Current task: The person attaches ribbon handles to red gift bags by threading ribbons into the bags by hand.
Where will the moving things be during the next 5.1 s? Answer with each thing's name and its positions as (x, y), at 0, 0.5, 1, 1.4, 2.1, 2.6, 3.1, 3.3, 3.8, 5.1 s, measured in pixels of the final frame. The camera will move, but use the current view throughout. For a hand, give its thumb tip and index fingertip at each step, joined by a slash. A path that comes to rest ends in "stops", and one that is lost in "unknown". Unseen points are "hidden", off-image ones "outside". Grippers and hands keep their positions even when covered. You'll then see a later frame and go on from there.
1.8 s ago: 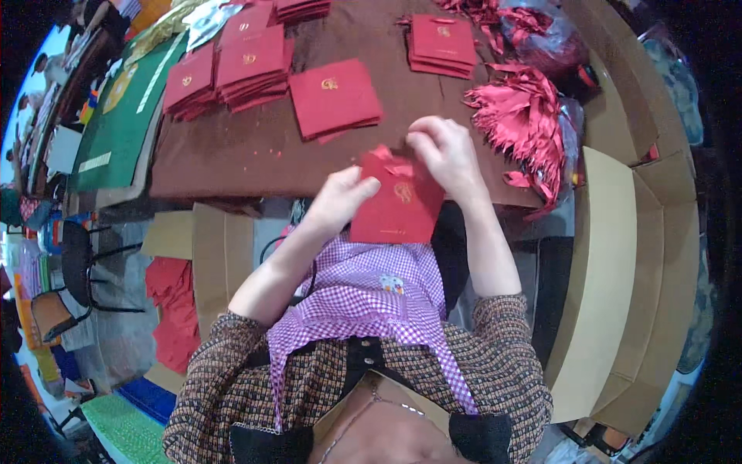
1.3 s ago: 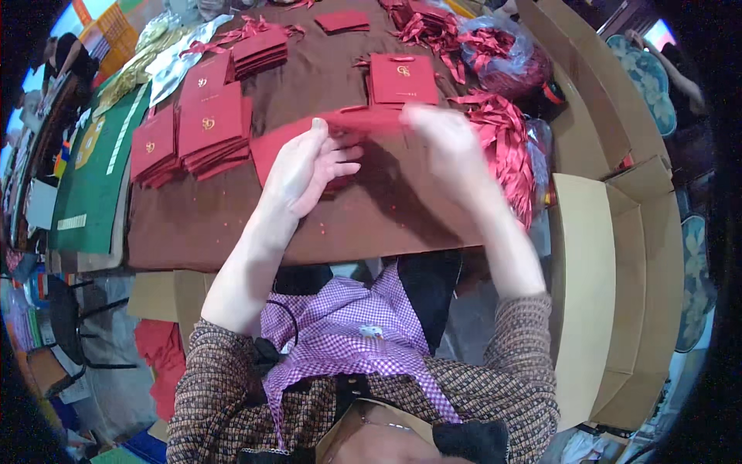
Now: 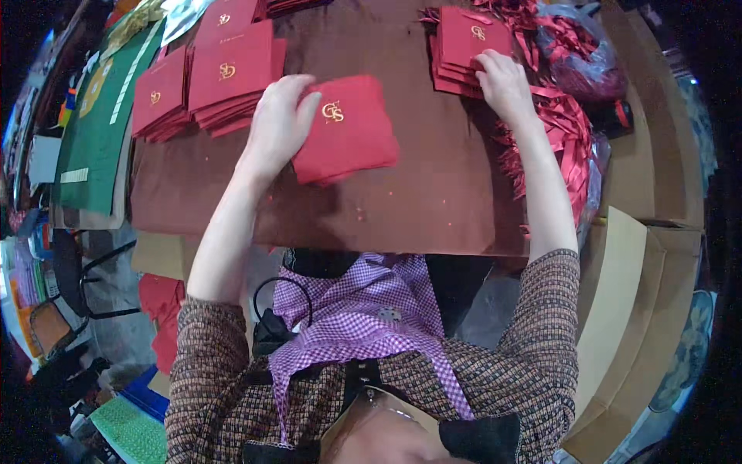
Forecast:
red gift bag with gold logo: (473, 38) (481, 55) (481, 55) (481, 55) (481, 55) (481, 55) (481, 55) (481, 55) (481, 55) hidden
red gift bag with gold logo: (342, 125) (343, 131) (375, 184) (409, 241) (404, 248) (400, 251) (405, 264) (412, 267) (409, 265) (409, 247)
red satin ribbon: hidden hidden (506, 126) (495, 181) (481, 183) (476, 179) (475, 178) (487, 178) (483, 171) (417, 196)
left hand: (317, 94)/(311, 79) (328, 99)/(314, 79) (361, 140)/(355, 125) (392, 192)/(391, 176) (399, 201)/(397, 179) (396, 201)/(395, 176) (398, 207)/(405, 196) (406, 209)/(418, 201) (408, 200)/(408, 195) (376, 210)/(368, 197)
right hand: (485, 73)/(484, 58) (510, 115)/(508, 105) (493, 138)/(492, 130) (437, 190)/(438, 180) (416, 196)/(417, 193) (410, 194)/(409, 192) (421, 194)/(412, 185) (428, 195)/(426, 191) (419, 193)/(418, 189) (429, 178)/(425, 167)

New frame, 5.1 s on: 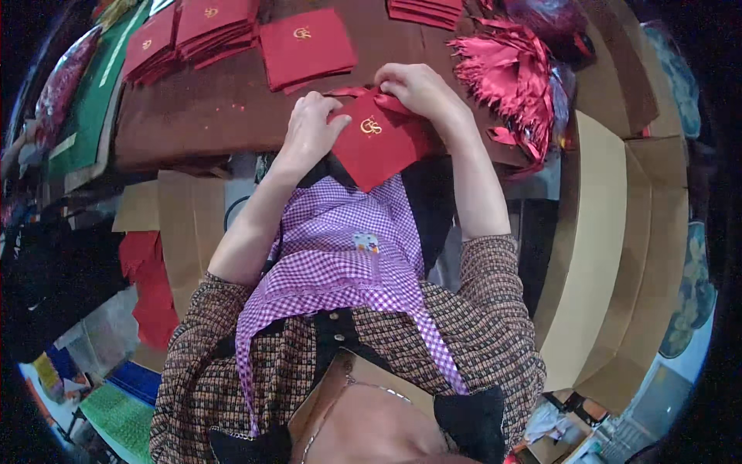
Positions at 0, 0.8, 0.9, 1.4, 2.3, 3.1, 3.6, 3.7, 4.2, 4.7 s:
red gift bag with gold logo: (378, 137) (375, 129) (373, 124) (383, 117) (392, 111) (388, 111) (393, 113) (392, 111) (377, 144) (372, 145)
red satin ribbon: (383, 100) (384, 92) (372, 86) (386, 86) (385, 88) (377, 88) (377, 87) (376, 84) (360, 95) (359, 97)
left hand: (345, 117)/(337, 107) (342, 117)/(336, 112) (342, 110)/(344, 102) (345, 116)/(349, 102) (346, 116)/(348, 106) (340, 122)/(340, 106) (346, 120)/(347, 107) (342, 119)/(345, 107) (346, 117)/(354, 114) (349, 132)/(355, 127)
right hand: (392, 81)/(388, 73) (421, 64)/(421, 59) (388, 99)/(388, 91) (364, 114)/(369, 110) (356, 122)/(362, 117) (358, 122)/(363, 119) (357, 123)/(363, 121) (355, 122)/(358, 116) (377, 112)/(373, 107) (377, 121)/(375, 118)

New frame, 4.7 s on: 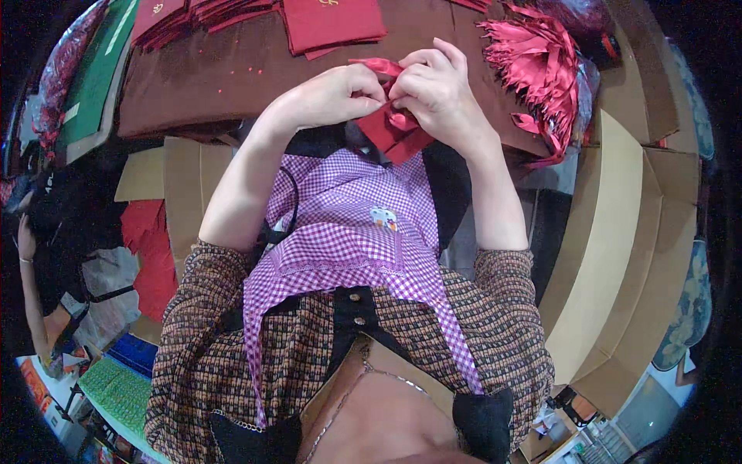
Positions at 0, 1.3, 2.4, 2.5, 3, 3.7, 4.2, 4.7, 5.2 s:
red gift bag with gold logo: (397, 123) (402, 126) (402, 112) (399, 108) (402, 82) (391, 77) (400, 91) (404, 106) (400, 112)
red satin ribbon: (385, 72) (416, 96) (408, 71) (405, 66) (394, 45) (338, 39) (345, 46) (345, 53) (349, 54)
red satin ribbon: hidden hidden hidden hidden hidden hidden hidden (495, 30) (478, 52)
left hand: (372, 107)/(378, 103) (374, 105)/(390, 99) (376, 86)/(390, 87) (372, 82)/(386, 84) (370, 56)/(384, 53) (355, 63)/(352, 63) (372, 68)/(372, 57) (382, 74)/(384, 66) (390, 75)/(387, 67)
right hand: (404, 99)/(403, 95) (449, 60)/(444, 70) (474, 62)/(472, 51) (474, 72)/(474, 59) (441, 130)/(442, 98) (479, 40)/(479, 33) (485, 31)/(486, 28) (497, 25)/(496, 19) (410, 71)/(409, 65)

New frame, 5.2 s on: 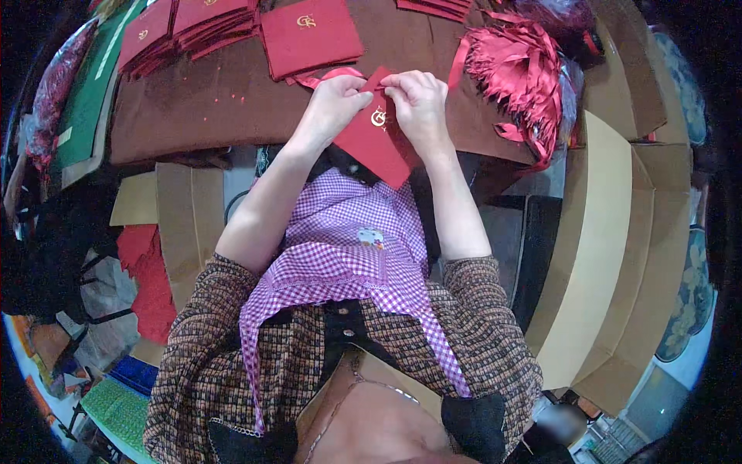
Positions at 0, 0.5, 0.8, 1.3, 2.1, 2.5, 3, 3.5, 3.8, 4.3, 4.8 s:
red gift bag with gold logo: (383, 131) (381, 131) (379, 134) (384, 138) (396, 147) (391, 144) (378, 148) (377, 150) (377, 167) (373, 148) (386, 139)
red satin ribbon: (330, 75) (332, 74) (342, 75) (344, 77) (353, 84) (346, 80) (338, 83) (342, 83) (346, 92) (355, 88) (360, 83)
red satin ribbon: (457, 65) (457, 64) (456, 66) (450, 73) (452, 81) (451, 64) (452, 78) (452, 74) (433, 119) (374, 94) (385, 91)
left hand: (371, 94)/(368, 86) (372, 94)/(365, 84) (375, 99)/(369, 85) (378, 96)/(381, 85) (378, 106)/(386, 105) (372, 99)/(370, 100) (358, 99)/(361, 96) (359, 101)/(358, 97) (357, 106)/(358, 107) (330, 81)/(332, 82) (343, 103)/(340, 97)
right hand: (390, 90)/(389, 84) (392, 88)/(395, 86) (391, 92)/(395, 89) (390, 90)/(395, 90) (396, 103)/(389, 88) (391, 85)/(381, 80) (381, 93)/(376, 89) (383, 94)/(378, 93) (390, 112)/(386, 109) (405, 92)/(400, 92) (404, 87)/(398, 87)

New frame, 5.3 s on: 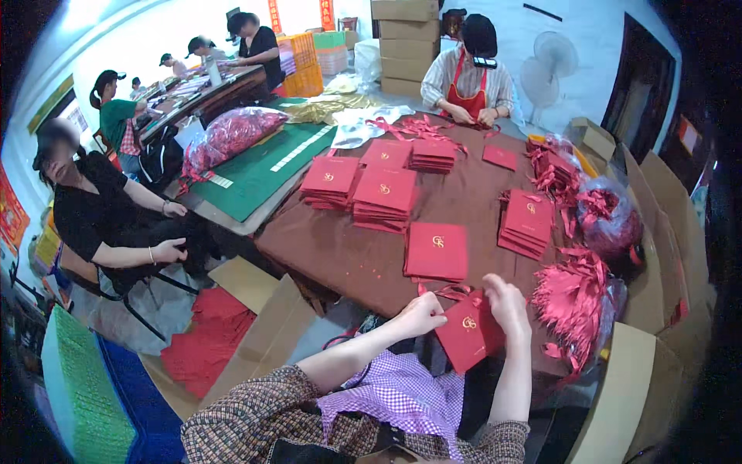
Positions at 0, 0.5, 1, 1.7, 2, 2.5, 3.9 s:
red gift bag with gold logo: (470, 331) (464, 322) (456, 300) (470, 303) (468, 308) (465, 311) (471, 317)
red satin ribbon: (446, 291) (445, 282) (447, 278) (449, 271) (443, 275) (452, 273) (441, 291)
red satin ribbon: (478, 297) (483, 301) (485, 294) (487, 285) (503, 288) (486, 285) (483, 299)
left hand: (442, 319)/(436, 315) (438, 311)/(435, 304) (436, 292)/(434, 290) (438, 296)/(439, 288) (439, 300)/(441, 295) (441, 297)/(443, 289) (451, 314)/(455, 307)
right hand: (493, 290)/(491, 284) (504, 302)/(516, 300) (502, 215)/(511, 188) (523, 281)/(527, 284) (547, 272)/(548, 266) (482, 301)/(484, 297) (461, 320)/(463, 326)

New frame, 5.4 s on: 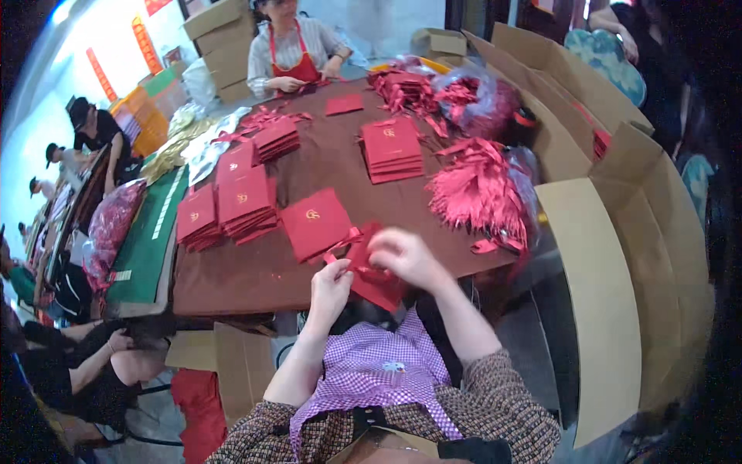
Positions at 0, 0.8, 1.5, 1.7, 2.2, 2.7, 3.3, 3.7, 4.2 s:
red gift bag with gold logo: (377, 273) (375, 255) (372, 283) (377, 296) (366, 310) (367, 314) (346, 268) (360, 272) (368, 277)
red satin ribbon: (344, 241) (343, 246) (344, 254) (346, 261) hidden hidden hidden (336, 228) (343, 233)
red satin ribbon: (371, 267) (375, 242) (364, 242) (364, 250) (356, 268) (357, 280) (334, 236) (362, 253) (376, 242)
left hand: (350, 273)/(348, 262) (350, 275)/(350, 264) (350, 278)/(352, 271) (353, 281)/(357, 276) (353, 303)/(358, 297) (347, 294)/(346, 295) (328, 277)/(328, 261) (326, 279)/(331, 267) (336, 283)/(342, 271)
right hand: (383, 250)/(384, 241) (361, 274)/(367, 273) (369, 276)/(363, 268) (371, 278)/(369, 272) (365, 299)/(365, 298) (368, 305)/(366, 306) (355, 240)/(354, 233) (388, 212)/(387, 210) (402, 195)/(405, 197)

